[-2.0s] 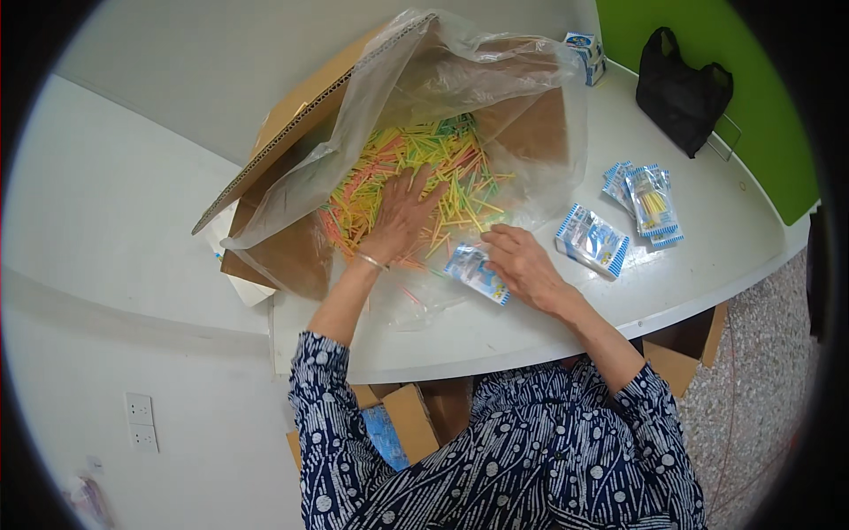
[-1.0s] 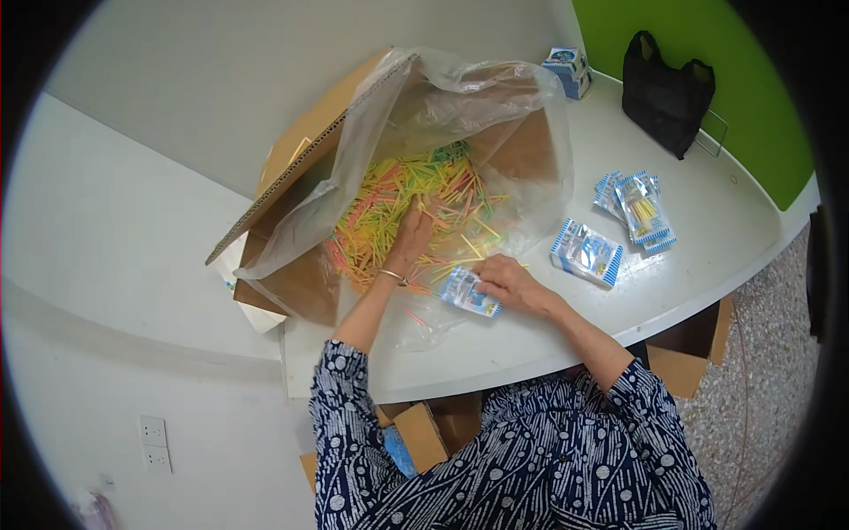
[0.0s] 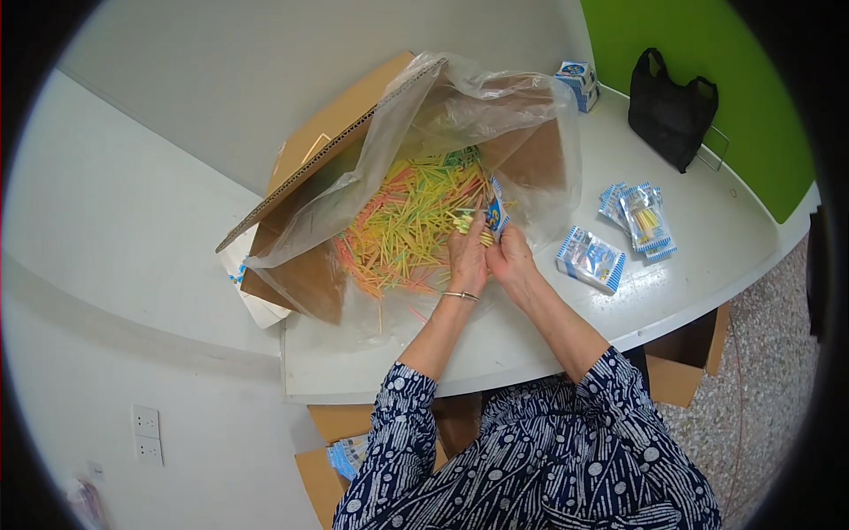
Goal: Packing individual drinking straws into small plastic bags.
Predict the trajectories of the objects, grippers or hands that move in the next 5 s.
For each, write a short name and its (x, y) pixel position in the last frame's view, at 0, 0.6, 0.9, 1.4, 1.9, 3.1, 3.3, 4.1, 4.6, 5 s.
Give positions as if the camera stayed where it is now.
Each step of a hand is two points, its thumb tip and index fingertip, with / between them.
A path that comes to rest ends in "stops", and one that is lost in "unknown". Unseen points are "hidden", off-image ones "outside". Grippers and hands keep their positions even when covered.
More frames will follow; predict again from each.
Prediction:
small blue and clear plastic bag: (496, 212) (494, 200) (501, 237) (507, 252) (516, 264) (529, 271) stops
bunch of colorful short straws: (474, 228) (439, 208) (437, 203) (437, 207) (461, 215) (477, 233) (481, 237) (526, 269) (528, 276) (531, 278)
left hand: (480, 212)/(481, 204) (450, 203)/(455, 203) (447, 202)/(449, 209) (443, 196)/(451, 203) (453, 192)/(475, 203) (475, 209)/(496, 213) (479, 218)/(497, 221) (497, 234)/(509, 227) (535, 259)/(529, 230) (537, 262)/(530, 231)
right hand: (492, 210)/(483, 205) (500, 209)/(495, 211) (512, 235)/(507, 241) (516, 251)/(514, 260) (525, 258)/(524, 270) (539, 269)/(535, 271) (541, 268)/(538, 266) (539, 269)/(532, 261) (532, 288)/(530, 290) (532, 287)/(526, 290)

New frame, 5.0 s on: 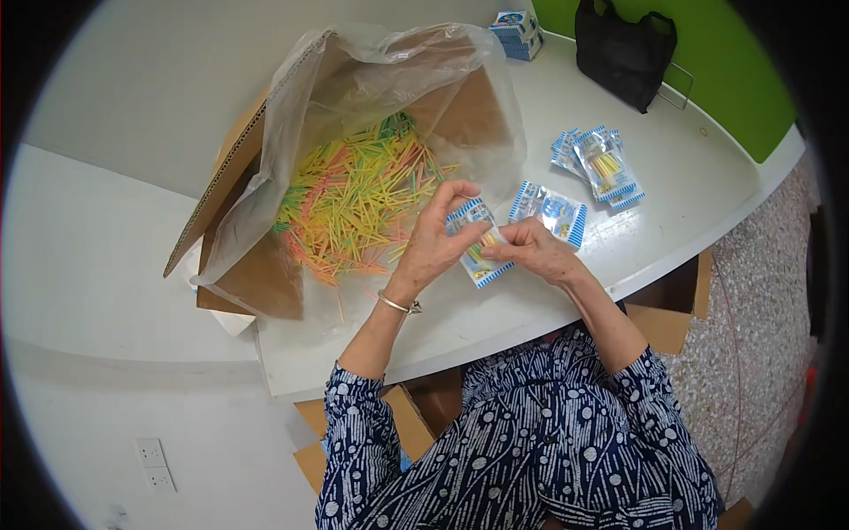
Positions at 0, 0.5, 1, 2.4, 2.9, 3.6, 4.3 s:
small blue and clear plastic bag: (479, 242) (488, 237) (601, 164) stops
small blue and clear plastic bag: (549, 213) (549, 213) (549, 213) (500, 243) (474, 264) (459, 269) (462, 256)
bunch of colorful short straws: (483, 244) (490, 240) (604, 167) hidden hidden hidden hidden
left hand: (485, 227)/(475, 194) (495, 226)/(485, 182) (499, 231)/(485, 189) (482, 234)/(485, 232) (458, 246)/(459, 242) (381, 168)/(372, 155) (365, 166)/(352, 165)
right hand: (485, 254)/(481, 257) (490, 249)/(485, 255) (602, 167)/(611, 167) (507, 237)/(514, 227) (481, 252)/(486, 251) (473, 259)/(484, 262) (474, 248)/(483, 256)

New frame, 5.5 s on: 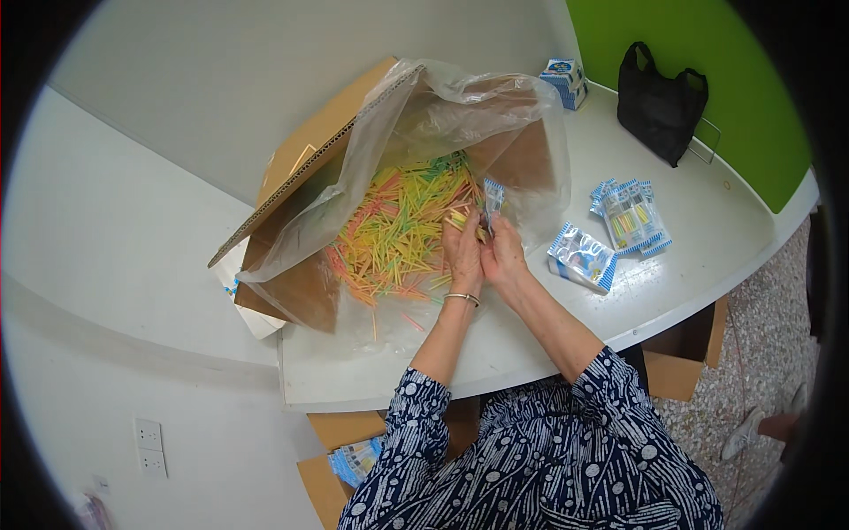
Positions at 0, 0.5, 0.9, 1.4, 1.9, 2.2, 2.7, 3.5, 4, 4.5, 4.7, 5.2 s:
small blue and clear plastic bag: (492, 205) (491, 206) (489, 219) (514, 258) (525, 264) (525, 265) (525, 262) (545, 262) (621, 220) stops
small blue and clear plastic bag: (582, 256) (582, 256) (582, 256) (582, 256) (582, 256) (582, 256) (582, 256) (582, 256) (582, 256) (582, 256) (580, 252) (537, 293)
bunch of colorful short straws: (466, 223) (467, 219) (444, 218) (461, 208) (491, 229) (504, 242) (526, 264) (540, 269) (619, 229) hidden hidden hidden
left hand: (475, 209)/(469, 204) (479, 215)/(476, 208) (438, 201)/(445, 197) (447, 182)/(464, 190) (491, 215)/(504, 222) (502, 228)/(511, 224) (524, 243)/(522, 225) (544, 252)/(539, 221) (548, 271)/(547, 240) (542, 269)/(537, 252) (546, 262)/(538, 243) (529, 277)/(528, 276)
right hand: (494, 211)/(485, 210) (492, 211)/(482, 211) (502, 212)/(499, 222) (525, 255)/(516, 263) (531, 257)/(522, 260) (532, 259)/(527, 265) (529, 269)/(520, 266) (549, 262)/(542, 268) (626, 222)/(633, 209) (592, 251)/(601, 244) (596, 246)/(602, 238) (545, 288)/(553, 285)

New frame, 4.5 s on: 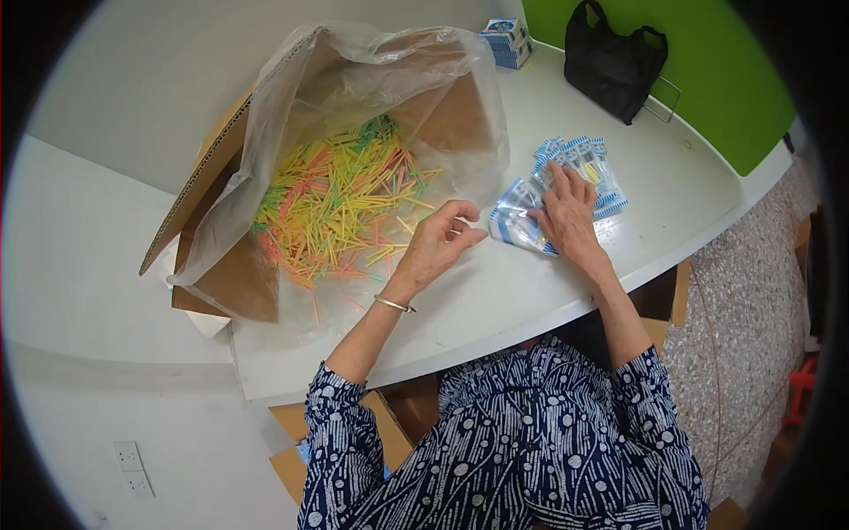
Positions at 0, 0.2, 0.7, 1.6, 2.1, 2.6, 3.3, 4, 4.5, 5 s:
small blue and clear plastic bag: (523, 217) (524, 216) (473, 265) (412, 269) (412, 282) (416, 281) (413, 284) (404, 203) (406, 196) (406, 216)
bunch of colorful short straws: hidden hidden hidden hidden hidden hidden (302, 233) (374, 219) (378, 218) (387, 222)
left hand: (483, 236)/(477, 218) (487, 229)/(478, 208) (470, 246)/(469, 245) (374, 238)/(372, 232) (345, 243)/(315, 239) (342, 247)/(319, 240) (314, 239)/(308, 236) (377, 200)/(375, 196) (389, 199)/(384, 198) (373, 196)/(385, 199)
right hand: (540, 213)/(550, 206) (544, 208)/(550, 199) (488, 257)/(497, 252) (431, 260)/(434, 255) (429, 277)/(426, 269) (429, 278)/(429, 271) (424, 280)/(424, 276) (410, 199)/(394, 201) (415, 194)/(402, 195) (427, 208)/(422, 214)

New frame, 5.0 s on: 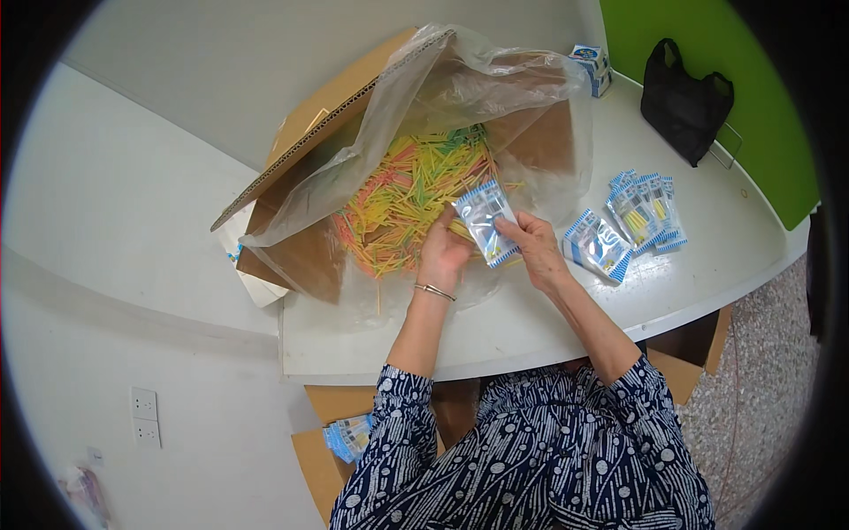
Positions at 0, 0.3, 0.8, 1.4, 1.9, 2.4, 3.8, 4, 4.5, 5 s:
small blue and clear plastic bag: (488, 223) (500, 239) (503, 263) (510, 263) (518, 223) (553, 208) (528, 242) (531, 245) (535, 255) (603, 226)
bunch of colorful short straws: (458, 227) (435, 208) (442, 210) (481, 225) (511, 214) (550, 195) (527, 239) (530, 245) (537, 258) (602, 228)
left hand: (448, 199)/(459, 204) (419, 186)/(435, 189) (440, 188)/(459, 197) (482, 220)/(497, 221) (447, 209)/(460, 206) (474, 256)/(480, 246) (503, 203)/(504, 196) (511, 214)/(513, 206) (545, 239)/(545, 208) (499, 253)/(501, 247)
right hand: (502, 219)/(496, 223) (510, 239)/(505, 250) (514, 261)/(504, 267) (517, 258)/(510, 267) (531, 226)/(521, 231) (566, 208)/(553, 201) (544, 240)/(533, 239) (542, 244)/(530, 239) (538, 270)/(536, 275) (604, 235)/(595, 236)

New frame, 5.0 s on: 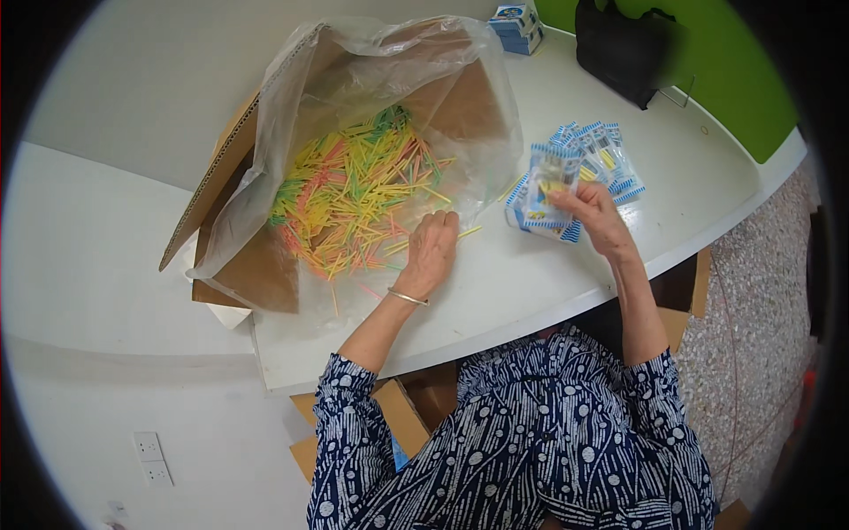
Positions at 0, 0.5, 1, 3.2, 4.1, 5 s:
small blue and clear plastic bag: (552, 187) (542, 206) (533, 219) (487, 245) (476, 242) (478, 247)
bunch of colorful short straws: (550, 189) (542, 208) (534, 221) (491, 249) (484, 246) (482, 256)
left hand: (449, 231)/(450, 225) (444, 236)/(446, 230) (458, 237)/(461, 230) (473, 239)/(475, 225) (479, 244)/(479, 226) (477, 239)/(469, 217)
right hand: (553, 196)/(545, 199) (546, 214)/(537, 215) (538, 226)/(536, 230) (492, 258)/(489, 262) (487, 262)/(478, 254) (490, 260)/(483, 262)

